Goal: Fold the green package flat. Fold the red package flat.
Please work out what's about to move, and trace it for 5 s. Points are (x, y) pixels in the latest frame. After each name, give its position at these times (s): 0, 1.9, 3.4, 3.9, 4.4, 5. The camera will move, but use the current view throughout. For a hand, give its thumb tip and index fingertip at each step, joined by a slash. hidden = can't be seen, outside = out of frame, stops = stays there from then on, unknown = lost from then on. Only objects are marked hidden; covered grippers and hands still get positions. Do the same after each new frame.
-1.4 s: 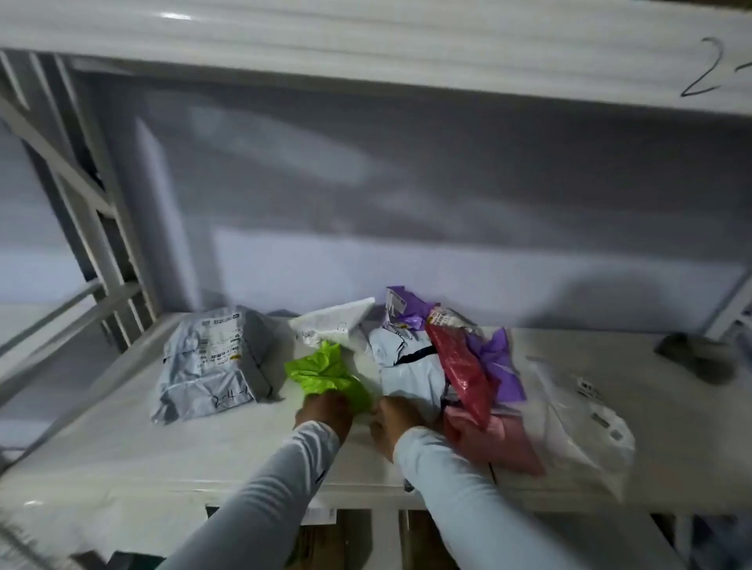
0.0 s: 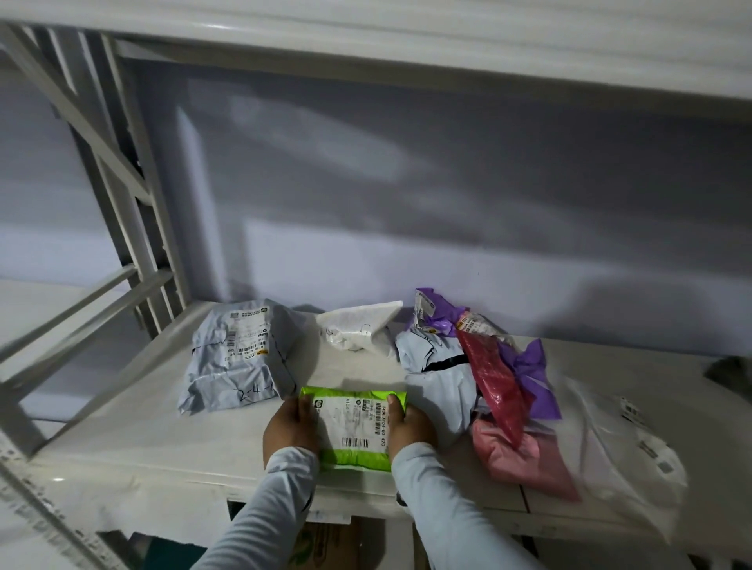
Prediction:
green package: (353, 427) (355, 438) (358, 436) (336, 400) (347, 384) (338, 383)
red package: (495, 381) (495, 381) (495, 381) (495, 381) (495, 381) (477, 350)
left hand: (305, 393)/(310, 416) (347, 447)/(334, 405) unknown
right hand: (393, 392)/(393, 416) (334, 427)/(340, 400) (355, 443)/(359, 436) (342, 417)/(349, 420) (364, 380)/(365, 357) (481, 378)/(493, 354)

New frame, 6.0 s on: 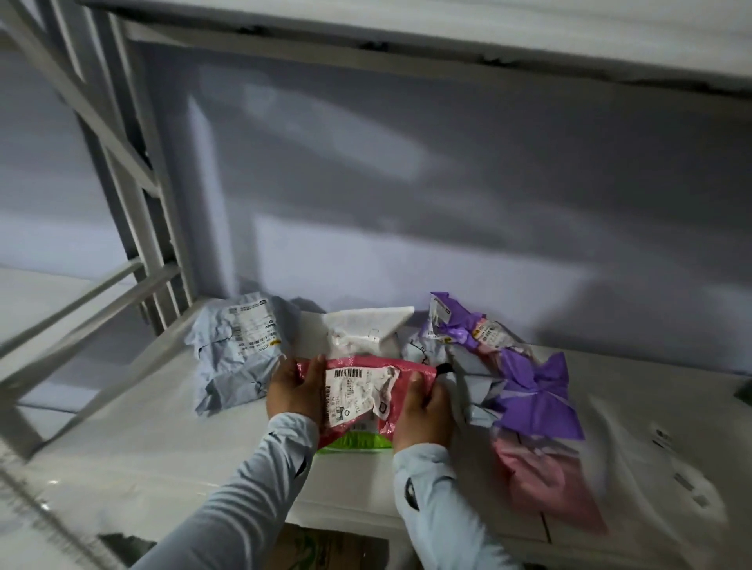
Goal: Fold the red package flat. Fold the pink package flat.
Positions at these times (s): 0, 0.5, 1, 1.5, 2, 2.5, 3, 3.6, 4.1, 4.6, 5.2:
red package: (362, 398) (354, 449) (352, 483) (349, 477) (346, 469) (352, 470) (349, 476) (362, 404) (364, 389) (357, 401) (347, 403)
left hand: (319, 356)/(317, 372) (308, 405)/(306, 403) (346, 483)/(343, 452) (352, 496)/(337, 421) (345, 439)/(338, 394) (343, 436)/(335, 393) (305, 452)/(276, 436) (321, 374)/(322, 385) (313, 366)/(316, 375) (332, 390)/(307, 380) (398, 419)/(379, 399)
right hand: (421, 370)/(416, 385) (404, 407)/(405, 428) (354, 475)/(367, 440) (327, 460)/(319, 430) (344, 455)/(342, 423) (361, 466)/(360, 436) (377, 474)/(396, 435) (397, 413)/(421, 377) (420, 391)/(424, 375) (387, 413)/(397, 431) (490, 482)/(541, 448)

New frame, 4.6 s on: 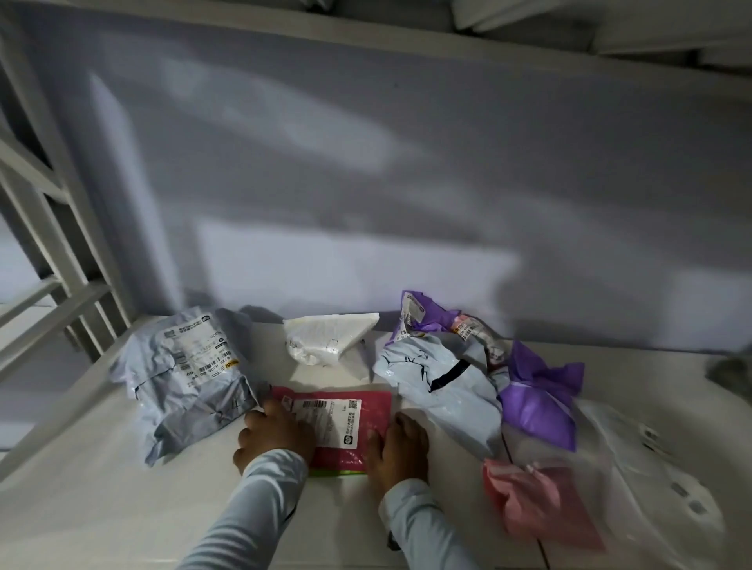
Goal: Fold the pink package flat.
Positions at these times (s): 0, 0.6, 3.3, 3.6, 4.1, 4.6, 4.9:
red package: (330, 428) (322, 445) (327, 449) stops
pink package: (539, 502) (533, 502) hidden (459, 517) (469, 518) (457, 516) (454, 514)
left hand: (300, 420)/(271, 410) (377, 452)/(354, 427) unknown
right hand: (365, 441)/(376, 456) (481, 509)/(531, 463) unknown

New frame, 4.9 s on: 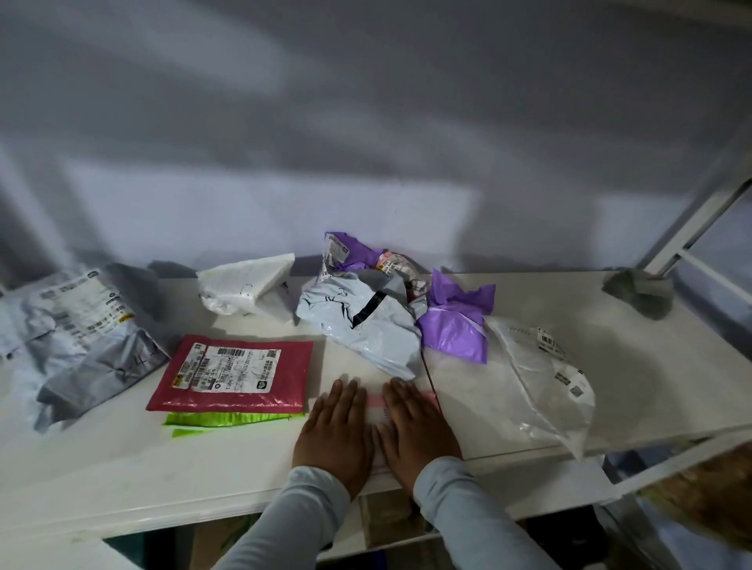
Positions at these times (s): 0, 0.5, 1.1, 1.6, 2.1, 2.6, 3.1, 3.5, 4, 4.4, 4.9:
pink package: (376, 430) (385, 435) (377, 436) (197, 382) (177, 362) (175, 367) (189, 361) (200, 359) (208, 360) (210, 367) (229, 385)
left hand: (366, 428)/(357, 405) (362, 435)/(356, 413) (361, 403)/(340, 388) (196, 344)/(187, 310) (218, 354)/(208, 341) (190, 362)/(199, 336) (256, 375)/(247, 334) (239, 363)/(245, 338) (242, 367)/(248, 350) (241, 367)/(248, 346) (235, 311)/(243, 306)
right hand: (380, 428)/(385, 403) (404, 421)/(422, 378) (426, 404)/(435, 411) (302, 352)/(316, 341) (260, 349)/(290, 323) (291, 358)/(280, 337) (243, 356)/(245, 334) (250, 371)/(255, 366) (253, 371)/(257, 359) (250, 368)/(256, 346) (289, 364)/(306, 333)

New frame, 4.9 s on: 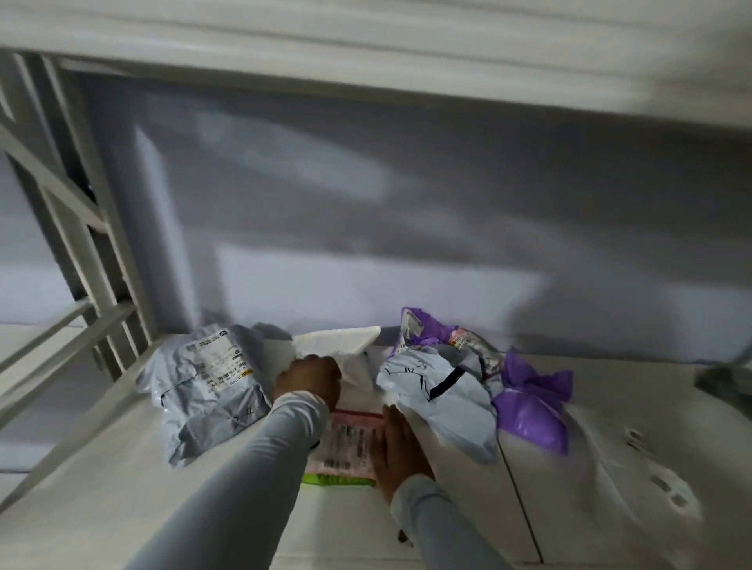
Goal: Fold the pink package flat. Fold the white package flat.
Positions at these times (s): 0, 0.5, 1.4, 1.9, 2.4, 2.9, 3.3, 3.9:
small white package: (338, 350) (325, 349) (401, 443) (436, 440) (435, 459) (439, 449) (472, 444) (461, 510)
left hand: (332, 375)/(336, 371) (370, 350)/(383, 312) (337, 404)/(351, 404) (397, 458)/(397, 466) (472, 510)/(400, 469) (420, 501)/(412, 504) (419, 474)/(409, 481) (401, 458)/(396, 491)
right hand: (373, 431)/(387, 401) (388, 444)/(388, 451) (479, 402)/(441, 404) (475, 450)/(498, 464) (479, 466)/(480, 483) (488, 469)/(486, 474) (537, 500)/(529, 501) (563, 493)/(562, 509)

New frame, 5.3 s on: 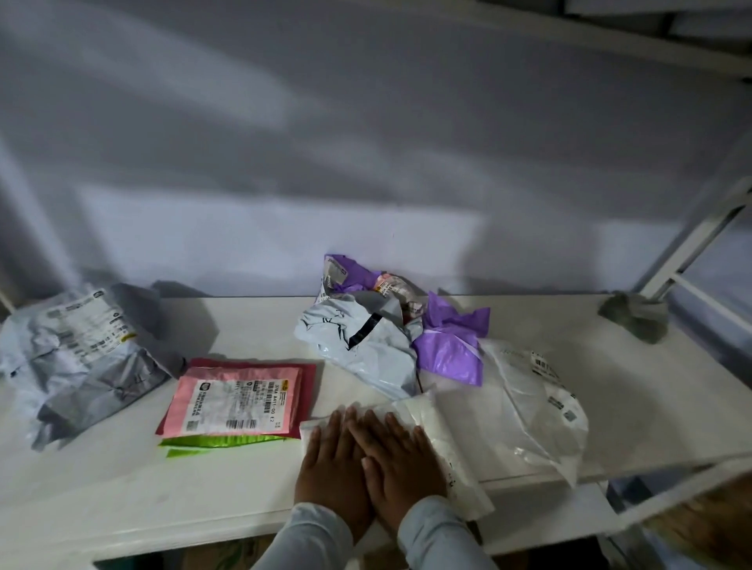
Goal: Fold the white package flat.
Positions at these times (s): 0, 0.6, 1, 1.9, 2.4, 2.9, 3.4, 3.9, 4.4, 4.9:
green package: (216, 442) (216, 442) (216, 442) (216, 442) (216, 442) (189, 418) (199, 416) (182, 438) (247, 449) (247, 449)
red package: (304, 394) (304, 394) (304, 394) (304, 394) (304, 394) (157, 401) (164, 391) (266, 385) (275, 383) (275, 383)
pink package: (233, 402) (233, 402) (233, 402) (233, 402) (222, 403) (219, 378) (246, 371) (260, 384) (250, 399) (250, 399)
small white package: (394, 464) (383, 473) (383, 475) (381, 467) (322, 486) (258, 508) (165, 455) (231, 471) stops
left hand: (363, 471)/(356, 410) (373, 478)/(359, 444) (367, 450)/(371, 410) (374, 494)/(356, 459) unknown
right hand: (363, 474)/(352, 431) (383, 459)/(378, 427) (362, 439)/(355, 411) (409, 451)/(408, 409) (250, 435)/(248, 394) (241, 378)/(231, 365) (269, 421)/(259, 377) (238, 440)/(245, 367) (459, 379)/(479, 347) (555, 394)/(550, 387)

